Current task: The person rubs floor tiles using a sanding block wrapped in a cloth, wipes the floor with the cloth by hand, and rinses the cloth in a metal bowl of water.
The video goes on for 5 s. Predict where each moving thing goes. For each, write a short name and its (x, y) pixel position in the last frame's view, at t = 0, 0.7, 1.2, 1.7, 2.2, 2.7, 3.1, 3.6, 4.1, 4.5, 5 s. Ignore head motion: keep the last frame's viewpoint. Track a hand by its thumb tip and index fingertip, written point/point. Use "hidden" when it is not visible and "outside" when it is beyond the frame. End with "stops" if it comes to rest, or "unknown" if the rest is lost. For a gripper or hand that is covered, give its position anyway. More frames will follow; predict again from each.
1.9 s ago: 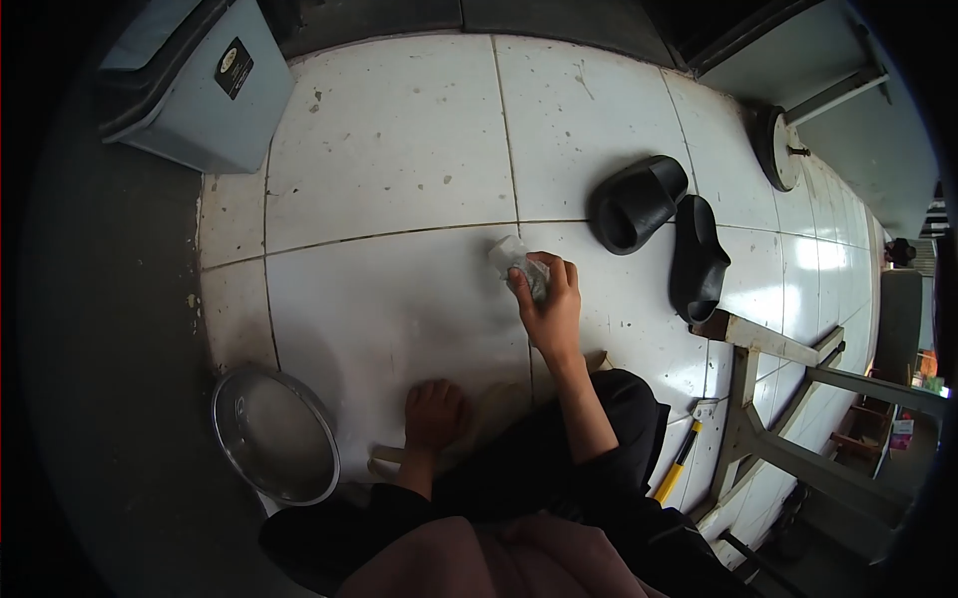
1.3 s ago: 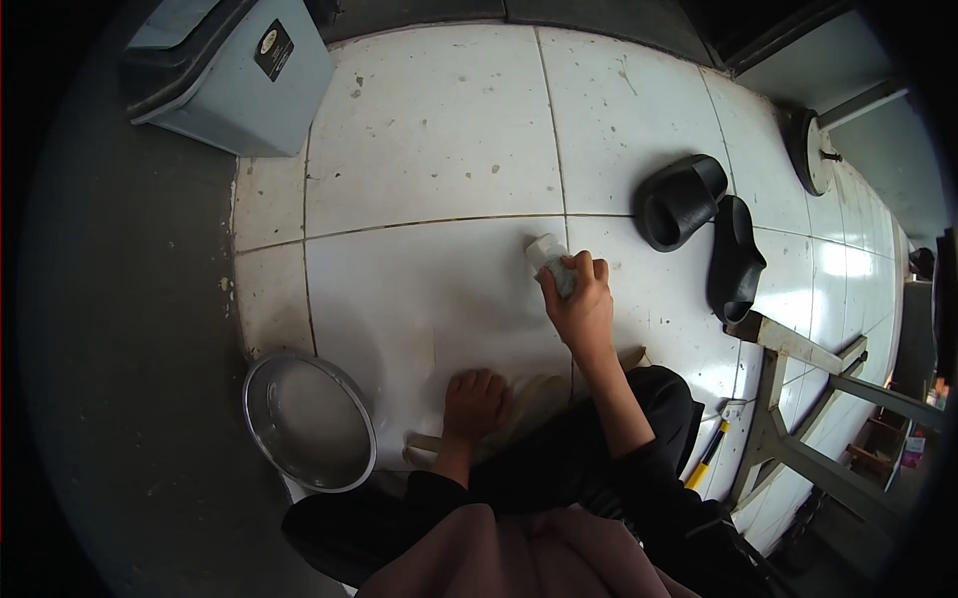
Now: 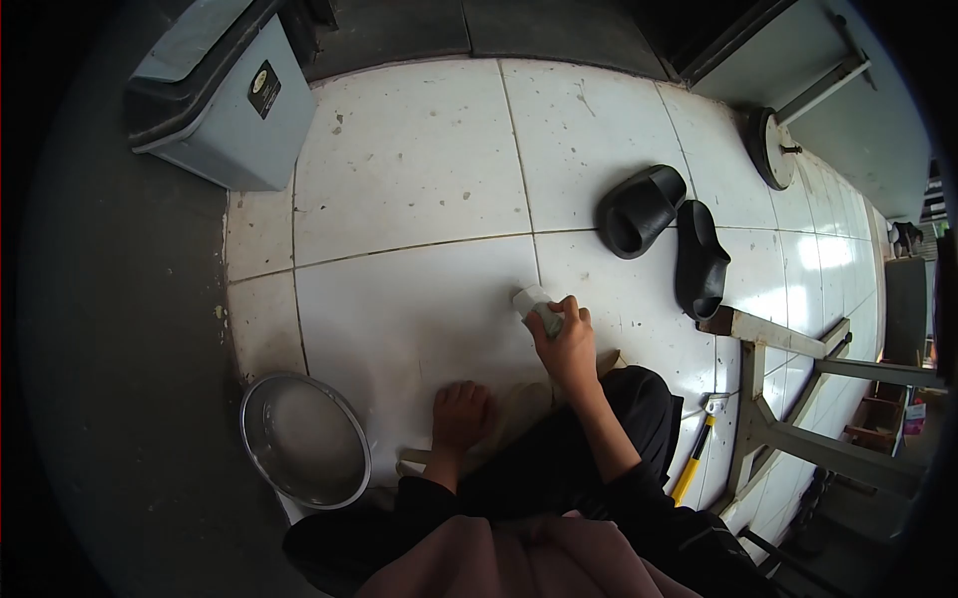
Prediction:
sanding block wrapped in cloth: (537, 309) (527, 295) (518, 299) (516, 315) (503, 314) (508, 285) (494, 282) (501, 324) (498, 288) (487, 276) (487, 327)
right hand: (531, 314)/(555, 306) (518, 302)/(542, 289) (506, 307)/(532, 291) (501, 324)/(528, 308) (495, 324)/(517, 304) (496, 286)/(522, 271) (484, 283)/(510, 266) (488, 328)/(515, 314) (486, 289)/(511, 272) (472, 276)/(502, 265) (475, 329)/(503, 314)

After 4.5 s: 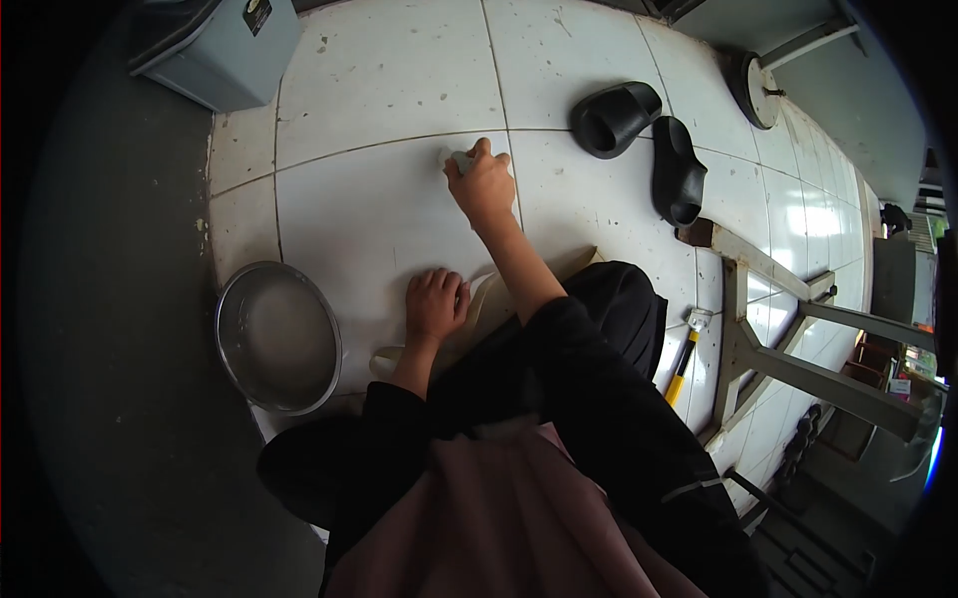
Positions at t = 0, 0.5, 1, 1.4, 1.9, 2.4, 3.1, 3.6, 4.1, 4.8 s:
sanding block wrapped in cloth: (461, 161) (461, 208) (462, 186) (447, 150) (463, 210) (461, 188) (446, 190) (421, 143) (425, 182) (423, 191)
right hand: (446, 160)/(476, 151) (449, 209)/(476, 195) (451, 187)/(478, 170) (434, 152)/(462, 137) (450, 212)/(478, 202) (453, 185)/(477, 181) (434, 193)/(461, 175) (408, 143)/(439, 129) (411, 184)/(438, 167) (410, 196)/(437, 178)

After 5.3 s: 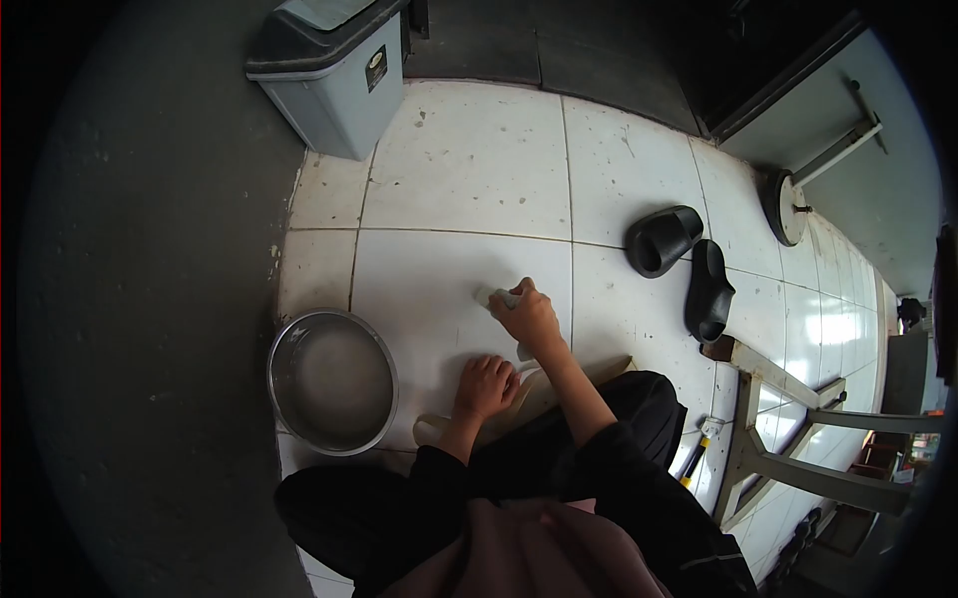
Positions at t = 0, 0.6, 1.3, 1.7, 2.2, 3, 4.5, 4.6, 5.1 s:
sanding block wrapped in cloth: (500, 299) (477, 235) (469, 239) (482, 305) (457, 236) (444, 233) (373, 235) (427, 232) (575, 243)
right hand: (490, 298)/(516, 291) (465, 231)/(495, 226) (459, 240)/(484, 231) (469, 306)/(495, 293) (446, 239)/(472, 223) (433, 235)/(456, 221) (373, 241)/(384, 218) (423, 239)/(434, 217) (572, 250)/(588, 237)

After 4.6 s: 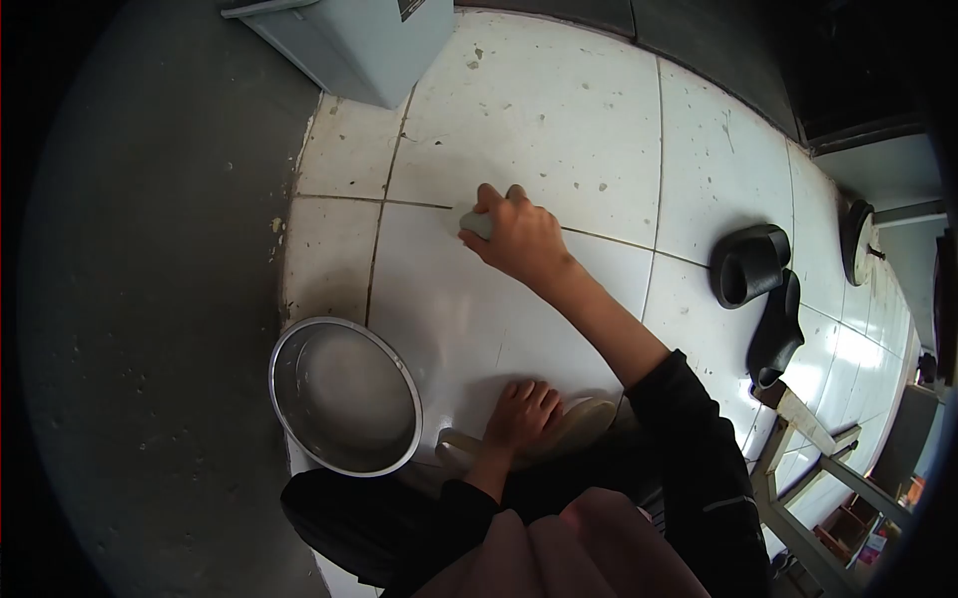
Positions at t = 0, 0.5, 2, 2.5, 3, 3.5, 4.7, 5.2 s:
sanding block wrapped in cloth: (476, 224) (666, 267) (621, 256) (642, 268) (586, 256) (586, 257) (654, 269) (647, 269)
right hand: (470, 234)/(488, 205) (661, 277)/(683, 263) (616, 252)/(632, 249) (637, 262)/(654, 260) (582, 257)/(604, 251) (577, 261)/(600, 250) (645, 267)/(666, 264) (635, 270)/(657, 264)

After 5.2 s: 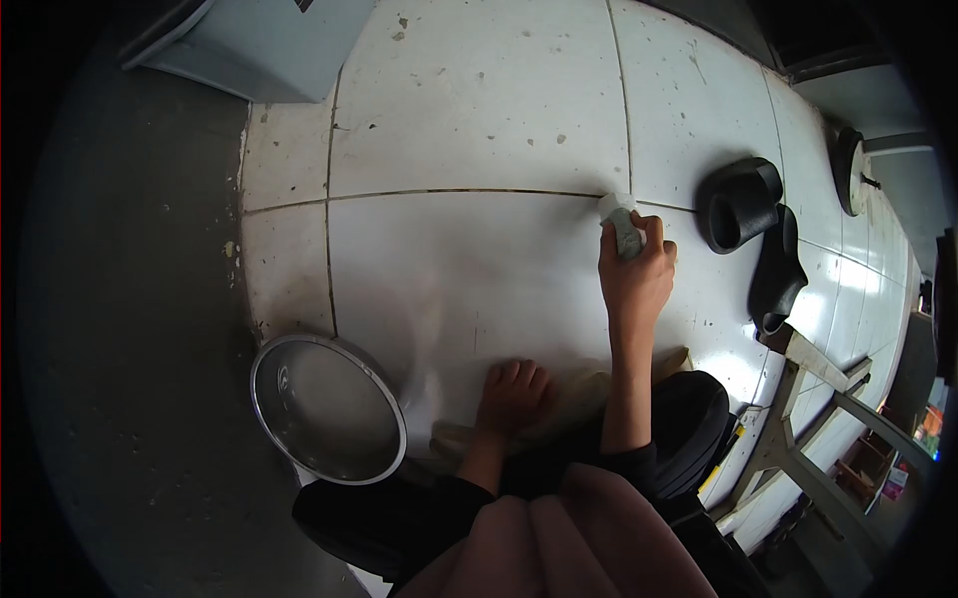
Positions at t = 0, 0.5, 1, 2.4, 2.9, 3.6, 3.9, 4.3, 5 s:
sanding block wrapped in cloth: (623, 224) (575, 218) (508, 218) (361, 222) (620, 275) (504, 229) (597, 309) (499, 216) (576, 215)
right hand: (609, 228)/(634, 217) (566, 220)/(590, 210) (500, 229)/(524, 202) (366, 229)/(366, 200) (617, 285)/(632, 259) (500, 241)/(499, 211) (589, 317)/(604, 294) (503, 229)/(505, 198) (577, 225)/(581, 199)

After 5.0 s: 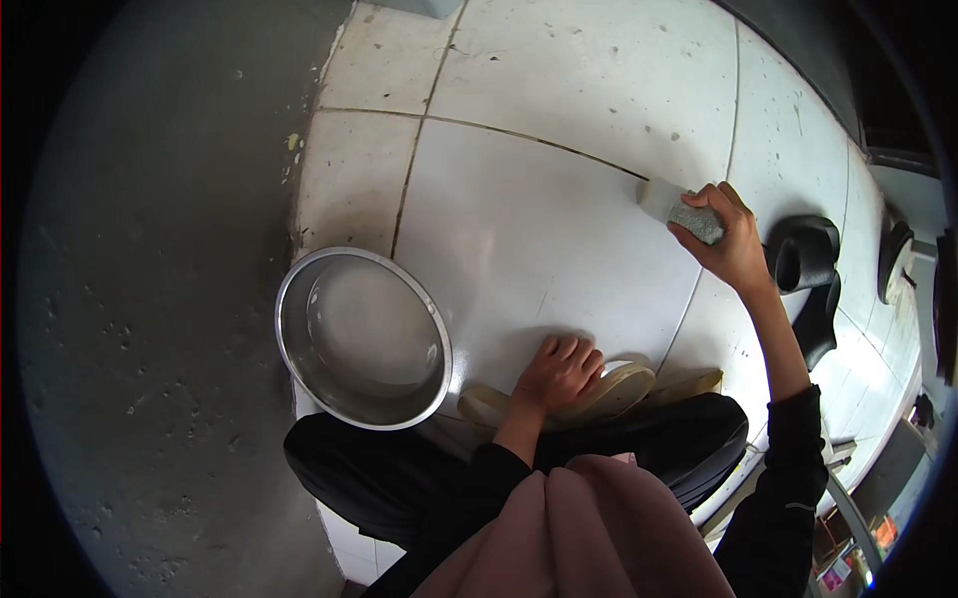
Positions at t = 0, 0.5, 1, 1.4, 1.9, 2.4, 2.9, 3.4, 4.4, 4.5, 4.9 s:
sanding block wrapped in cloth: (683, 214) (546, 162) (441, 164) (442, 144) (432, 150) (439, 150) (436, 141) (435, 139) (426, 201) (451, 167) (607, 136)
right hand: (679, 223)/(692, 200) (549, 176)/(550, 145) (439, 174)/(434, 141) (446, 158)/(432, 133) (445, 162)/(427, 137) (459, 163)/(434, 140) (448, 150)/(431, 127) (447, 151)/(428, 130) (442, 200)/(424, 179) (450, 183)/(442, 154) (594, 135)/(613, 122)

